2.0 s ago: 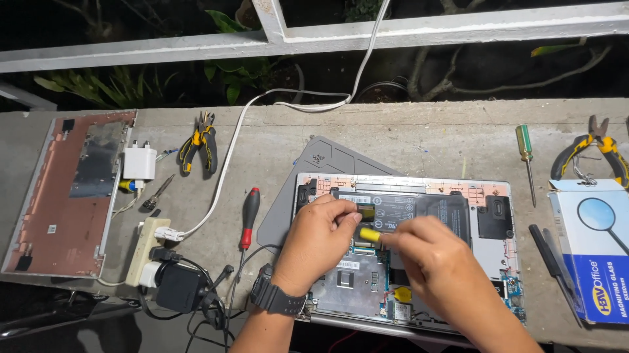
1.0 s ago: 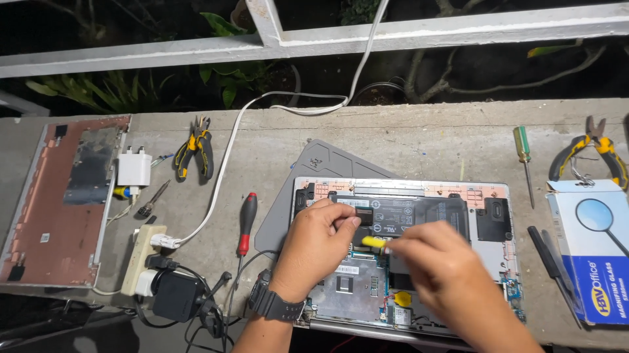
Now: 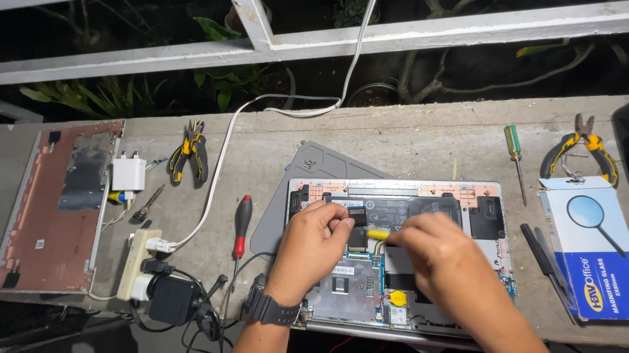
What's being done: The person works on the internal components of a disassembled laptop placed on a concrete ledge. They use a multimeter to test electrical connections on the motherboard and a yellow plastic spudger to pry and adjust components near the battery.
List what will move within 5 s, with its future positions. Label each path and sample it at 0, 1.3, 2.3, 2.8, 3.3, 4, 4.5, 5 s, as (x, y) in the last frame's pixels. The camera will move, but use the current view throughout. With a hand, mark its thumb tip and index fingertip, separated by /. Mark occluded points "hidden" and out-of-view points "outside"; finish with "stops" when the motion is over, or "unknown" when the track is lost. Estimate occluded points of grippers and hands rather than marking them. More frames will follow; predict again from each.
yellow cleaning brush: (381, 235) (438, 194) (525, 240) (516, 239) (463, 252) (391, 237) (381, 236) (377, 240)
flat laptop ribbon cable: (357, 217) (357, 217) (360, 227) (361, 228) (360, 232) (356, 234) stops
left hand: (348, 222)/(350, 223) (349, 222)/(351, 224) (345, 234)/(356, 222) (349, 244)/(360, 218) (348, 242)/(363, 222) (346, 239)/(358, 228) (343, 238)/(355, 230) (347, 239)/(356, 235)
right hand: (421, 260)/(389, 242) (463, 228)/(441, 204) (501, 235)/(487, 216) (496, 242)/(486, 223) (434, 249)/(428, 239) (377, 245)/(365, 241) (364, 243)/(360, 237) (378, 249)/(362, 244)

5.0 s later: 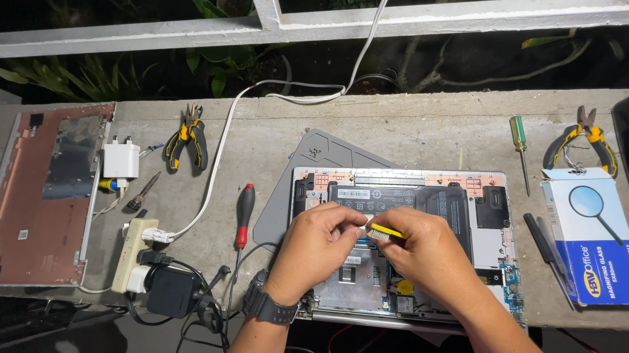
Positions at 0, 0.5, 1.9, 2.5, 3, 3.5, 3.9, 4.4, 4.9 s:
yellow cleaning brush: (387, 231) (382, 235) (392, 235) (387, 240) (380, 268) (376, 255) (377, 255) (380, 258) (394, 238)
left hand: (359, 230)/(367, 226) (357, 231)/(364, 228) (358, 234)/(368, 211) (360, 232)/(368, 218) (357, 230)/(365, 219) (356, 252)/(360, 237) (356, 253)/(361, 245) (357, 251)/(360, 248) (352, 246)/(356, 240)
right hand: (389, 241)/(372, 235) (388, 245)/(372, 236) (395, 242)/(377, 229) (391, 244)/(372, 229) (395, 264)/(364, 236) (385, 257)/(371, 245) (392, 257)/(372, 246) (396, 258)/(376, 247) (413, 249)/(381, 228)

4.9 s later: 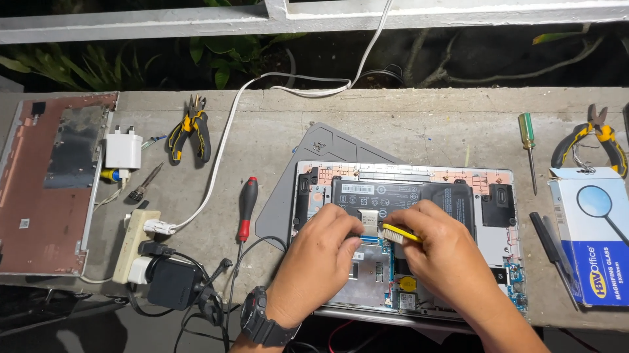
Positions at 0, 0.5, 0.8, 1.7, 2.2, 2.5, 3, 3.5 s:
yellow cleaning brush: (401, 232) (393, 225) (394, 223) (422, 208) (476, 138) (470, 146) stops
left hand: (355, 241)/(360, 235) (351, 231)/(358, 219) (353, 233)/(361, 219) (349, 240)/(354, 223) (345, 230)/(351, 221) (348, 234)/(355, 226) (357, 247)/(360, 225) (355, 244)/(362, 224)
right hand: (417, 245)/(384, 223) (403, 242)/(376, 216) (407, 241)/(376, 213) (422, 228)/(415, 203) (467, 141)/(462, 136) (452, 167)/(450, 156) (395, 256)/(379, 232) (387, 261)/(373, 233)

